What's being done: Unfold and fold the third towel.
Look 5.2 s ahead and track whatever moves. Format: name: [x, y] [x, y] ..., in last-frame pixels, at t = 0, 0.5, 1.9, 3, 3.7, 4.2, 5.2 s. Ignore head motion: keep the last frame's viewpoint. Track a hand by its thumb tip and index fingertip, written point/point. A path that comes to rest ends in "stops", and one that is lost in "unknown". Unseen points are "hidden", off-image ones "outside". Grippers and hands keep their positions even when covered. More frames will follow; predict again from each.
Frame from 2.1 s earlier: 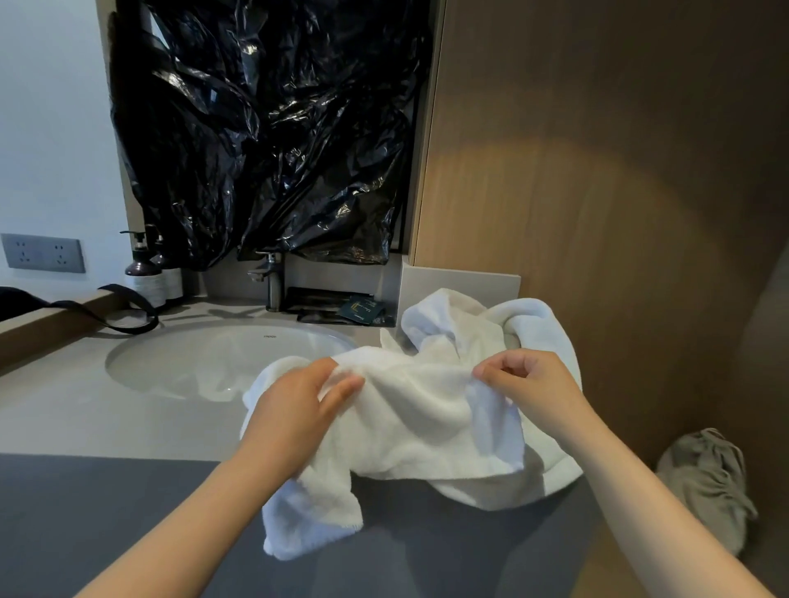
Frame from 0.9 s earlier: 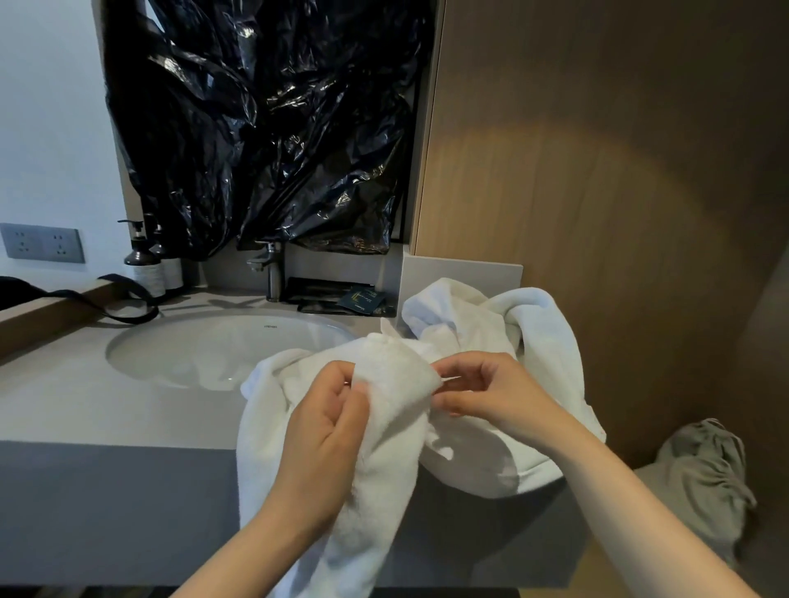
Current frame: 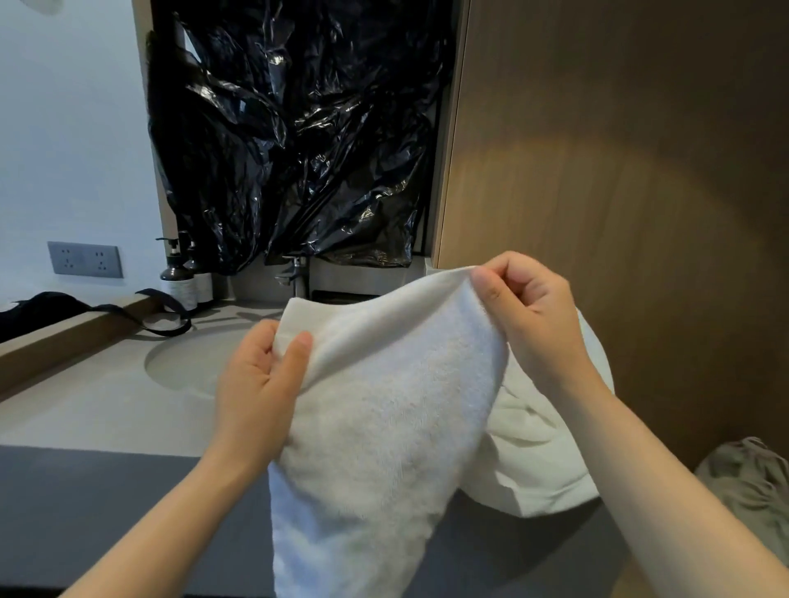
white hand towel: [376, 425] [420, 481] [419, 495] [399, 492] [449, 413] [470, 443] [453, 453]
left hand: [304, 332]/[306, 357] [437, 381]/[412, 346] [408, 384]/[410, 403] [369, 353]/[376, 364] [347, 272]/[344, 282] [474, 329]/[478, 304] [394, 317]/[386, 355]
right hand: [472, 271]/[469, 296] [458, 339]/[456, 358] [468, 379]/[469, 393] [498, 398]/[506, 432] [542, 294]/[562, 312] [498, 300]/[500, 314] [551, 331]/[521, 313]

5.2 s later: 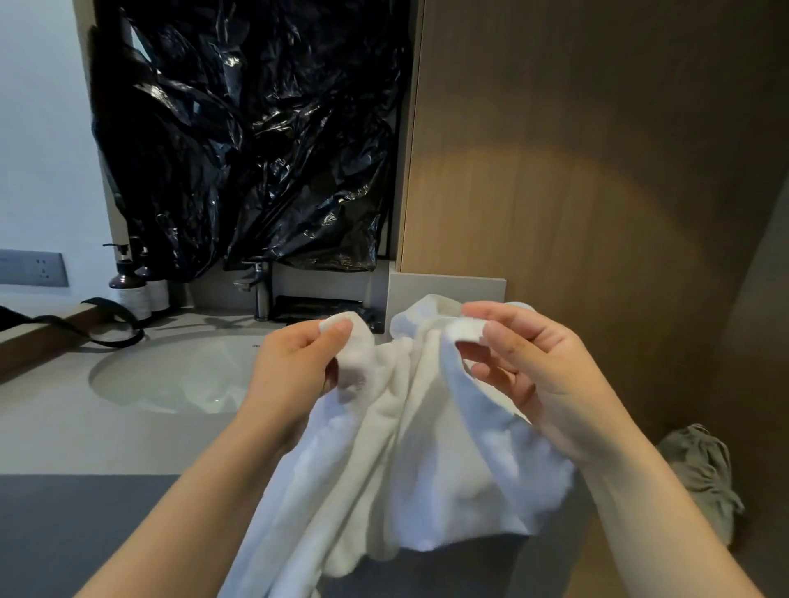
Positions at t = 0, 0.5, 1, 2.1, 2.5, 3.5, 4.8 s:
white hand towel: [401, 456] [388, 474] [383, 456] [374, 462] [344, 410] [380, 422] [394, 458]
left hand: [345, 322]/[339, 361] [375, 300]/[394, 312] [382, 293]/[401, 302] [371, 298]/[387, 323] [321, 218]/[299, 262] [310, 265]/[319, 289] [271, 296]/[278, 320]
right hand: [488, 333]/[462, 315] [426, 315]/[419, 322] [408, 300]/[418, 314] [404, 311]/[402, 324] [404, 274]/[424, 321] [421, 301]/[430, 319] [516, 400]/[538, 411]

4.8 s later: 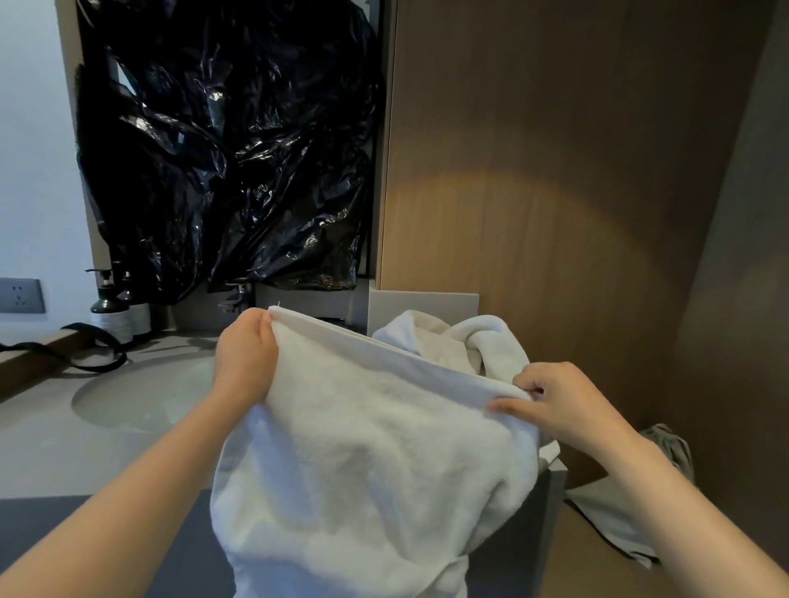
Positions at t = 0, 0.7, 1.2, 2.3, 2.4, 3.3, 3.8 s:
white hand towel: [376, 462] [392, 421] [382, 416] [397, 453] [396, 456] [405, 466] [411, 475]
left hand: [258, 316]/[264, 338] [223, 270]/[229, 298] [260, 312]/[269, 331] [423, 430]/[414, 407] [425, 435]/[414, 405] stops
right hand: [484, 403]/[504, 411] [559, 286]/[564, 298] [498, 313]/[498, 317] [520, 487]/[517, 473] [521, 511]/[517, 488] [543, 587]/[544, 572] outside

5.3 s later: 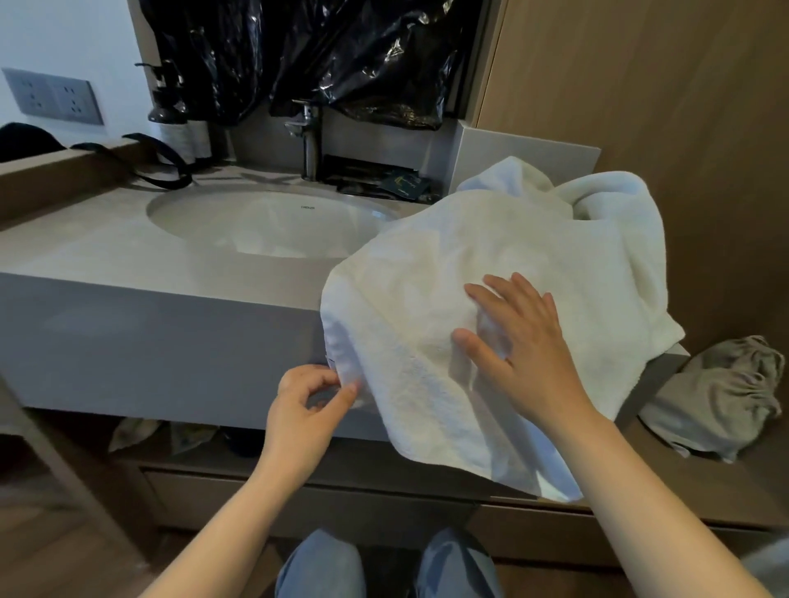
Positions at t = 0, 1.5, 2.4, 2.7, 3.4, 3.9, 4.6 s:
white hand towel: [481, 333] [457, 334] [440, 325] [439, 310] [457, 274] [472, 278] [488, 273]
left hand: [353, 383]/[353, 384] [310, 335]/[302, 337] [382, 221]/[376, 239] [387, 189]/[390, 202] [420, 107]/[427, 101] [431, 87]/[425, 94] [406, 37]/[398, 51]
right hand: [462, 325]/[465, 283] [495, 291]/[489, 295] [469, 197]/[472, 188] [474, 192]/[487, 192] [523, 174]/[545, 185] [535, 189]/[544, 219] [661, 195]/[667, 213]

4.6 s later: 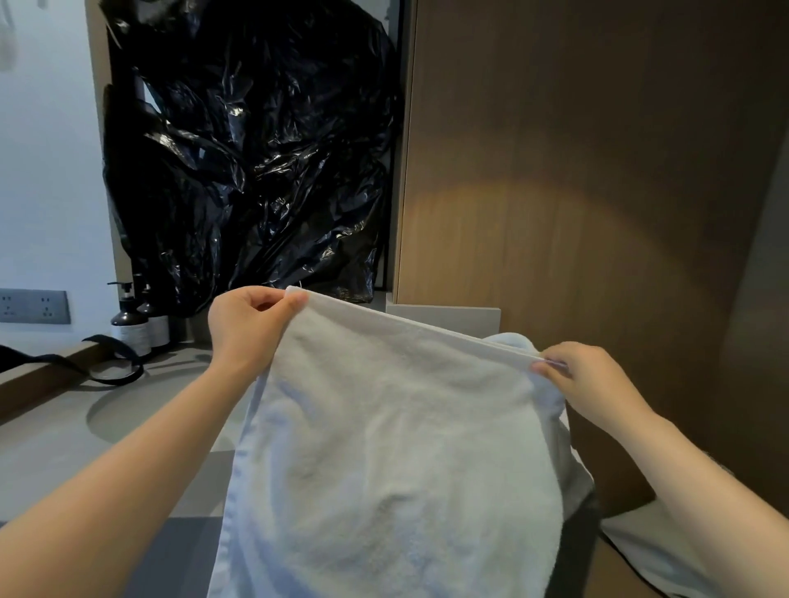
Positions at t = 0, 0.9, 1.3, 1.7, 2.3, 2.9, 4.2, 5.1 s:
white hand towel: [394, 456] [448, 440] [460, 470] [432, 481] [400, 484] [404, 488] [372, 467] [428, 461]
left hand: [304, 287]/[298, 297] [262, 234]/[270, 243] [293, 266]/[272, 299] [327, 270]/[326, 310] [404, 333]/[401, 339] [406, 353]/[414, 351] [345, 328]/[359, 319] [372, 346]/[371, 336]
right hand: [528, 365]/[538, 378] [653, 255]/[641, 254] [628, 278]/[619, 285] [555, 310]/[524, 300] [423, 357]/[420, 364] [417, 351]/[427, 359] [452, 396]/[493, 422] [460, 336]/[501, 365]

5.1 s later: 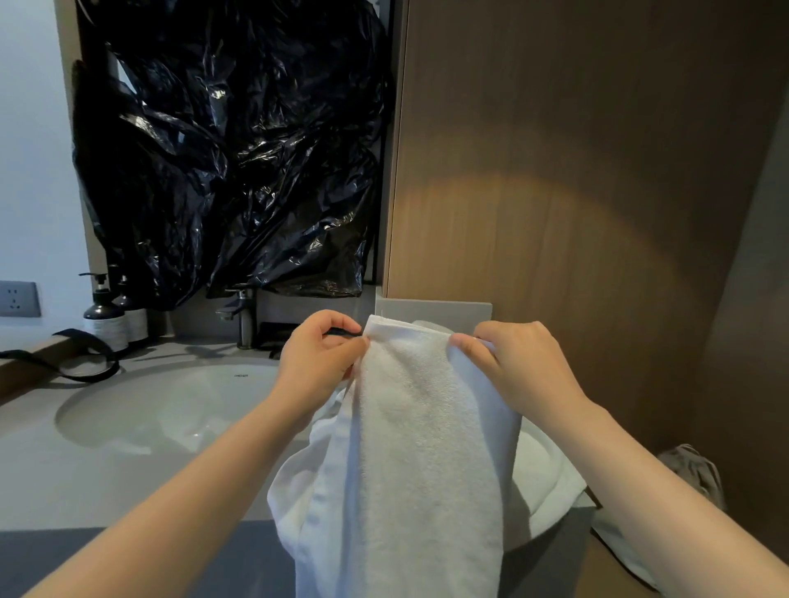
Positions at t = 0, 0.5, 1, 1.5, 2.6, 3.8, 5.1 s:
white hand towel: [419, 462] [415, 465] [410, 464] [414, 467] [376, 465] [394, 475] [396, 482]
left hand: [362, 342]/[360, 332] [372, 360]/[381, 372] [378, 353]/[388, 366] [393, 398]/[379, 418] [320, 384]/[314, 417] [250, 569]/[227, 562] outside/[225, 597]
right hand: [454, 332]/[495, 363] [447, 338]/[467, 360] [386, 325]/[394, 340] [405, 310]/[414, 325] [508, 289]/[508, 319] [356, 479]/[346, 462] [365, 490]/[350, 476]

